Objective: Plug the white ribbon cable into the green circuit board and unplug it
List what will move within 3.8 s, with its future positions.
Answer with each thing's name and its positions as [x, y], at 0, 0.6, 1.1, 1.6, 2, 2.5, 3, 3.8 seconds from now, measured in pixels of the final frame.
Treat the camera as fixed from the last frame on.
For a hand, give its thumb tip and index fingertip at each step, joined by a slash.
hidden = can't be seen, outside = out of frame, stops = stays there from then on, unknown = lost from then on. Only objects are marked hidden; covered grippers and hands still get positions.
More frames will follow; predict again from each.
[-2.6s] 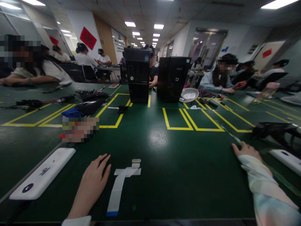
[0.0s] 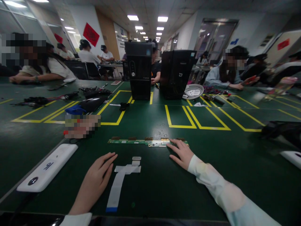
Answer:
white ribbon cable: [119, 179] [127, 168] [149, 160] [153, 157] [153, 157] [153, 157] [161, 153] [153, 166]
left hand: [112, 167]/[116, 156] [135, 178]/[140, 164] [160, 170]/[164, 159] [164, 166]/[166, 155] [165, 167]/[166, 154] [165, 165]/[166, 154] [162, 164]/[166, 153] [157, 159]/[160, 145]

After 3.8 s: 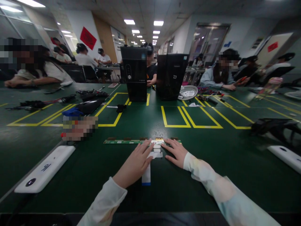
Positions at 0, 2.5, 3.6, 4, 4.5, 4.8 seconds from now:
white ribbon cable: [149, 163] [231, 145] [179, 153] [137, 163] [123, 172] [123, 172]
long green circuit board: [143, 142] [240, 141] [237, 140] stops
left hand: [152, 157]/[155, 144] [119, 165]/[120, 153] [119, 165]/[120, 153] [115, 162]/[118, 153] [113, 160]/[116, 154] [114, 161]/[116, 154]
right hand: [166, 156]/[161, 145] [237, 155]/[241, 152] [190, 154]/[186, 145] [150, 161]/[146, 150] [143, 167]/[139, 149] [189, 135]/[195, 128]

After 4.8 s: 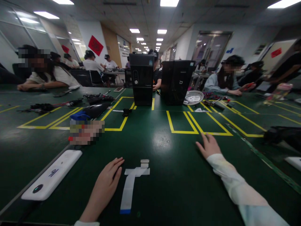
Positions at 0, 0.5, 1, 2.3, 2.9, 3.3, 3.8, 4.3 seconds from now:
white ribbon cable: [130, 180] [130, 180] [130, 180] [130, 180] [130, 180] [130, 180] [130, 180] [144, 168]
long green circuit board: [254, 149] [252, 147] [247, 151] [162, 148] [150, 151] stops
left hand: [120, 168]/[122, 161] [121, 169]/[123, 161] [122, 169]/[123, 161] [123, 170]/[124, 160] [123, 169]/[124, 160] [123, 169]/[124, 160] [123, 170]/[124, 160] [144, 180]/[146, 167]
right hand: [198, 142]/[203, 135] [246, 150]/[257, 152] [246, 157]/[254, 157] [167, 161]/[164, 150] [152, 168]/[152, 154] [151, 172]/[151, 153] [174, 163]/[170, 151] [173, 165]/[169, 153]

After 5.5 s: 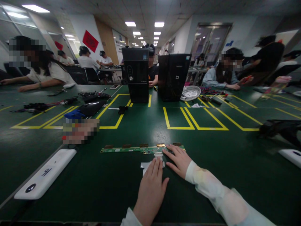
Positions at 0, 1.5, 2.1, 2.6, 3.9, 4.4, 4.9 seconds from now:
white ribbon cable: [150, 164] [156, 164] [149, 173] [149, 172] [236, 167] [234, 153] [232, 142]
long green circuit board: [143, 149] [143, 148] [139, 150] [135, 152] [243, 160] [242, 149] [241, 139]
left hand: [164, 177]/[162, 161] [153, 167]/[152, 153] [111, 169]/[110, 159] stops
right hand: [167, 162]/[162, 150] [167, 163]/[163, 151] [168, 163]/[163, 150] [165, 172]/[158, 157] [262, 202]/[254, 185] unknown

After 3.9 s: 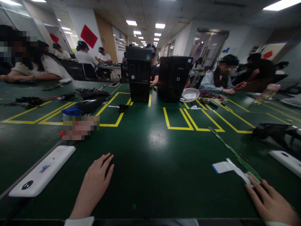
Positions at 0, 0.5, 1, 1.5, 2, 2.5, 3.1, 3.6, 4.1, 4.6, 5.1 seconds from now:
white ribbon cable: [231, 166] [230, 154] [228, 143] [227, 145] [195, 138] [152, 143] [130, 179] stops
long green circuit board: [240, 159] [239, 149] [238, 140] [239, 142] [242, 145] [242, 145] [242, 145] [242, 145] [238, 142] [228, 145] [209, 150]

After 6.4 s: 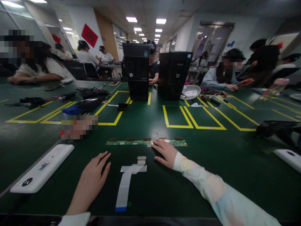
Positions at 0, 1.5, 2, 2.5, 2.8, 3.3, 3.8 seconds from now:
white ribbon cable: [127, 178] [151, 156] [152, 157] [152, 156] [152, 156] [152, 156] [157, 154]
left hand: [110, 164]/[109, 154] [164, 175]/[161, 156] [166, 178]/[162, 155] [166, 175]/[162, 155] [165, 174]/[162, 155] [165, 171]/[162, 154] [162, 165]/[162, 152]
right hand: [155, 158]/[151, 145] [167, 156]/[161, 146] stops

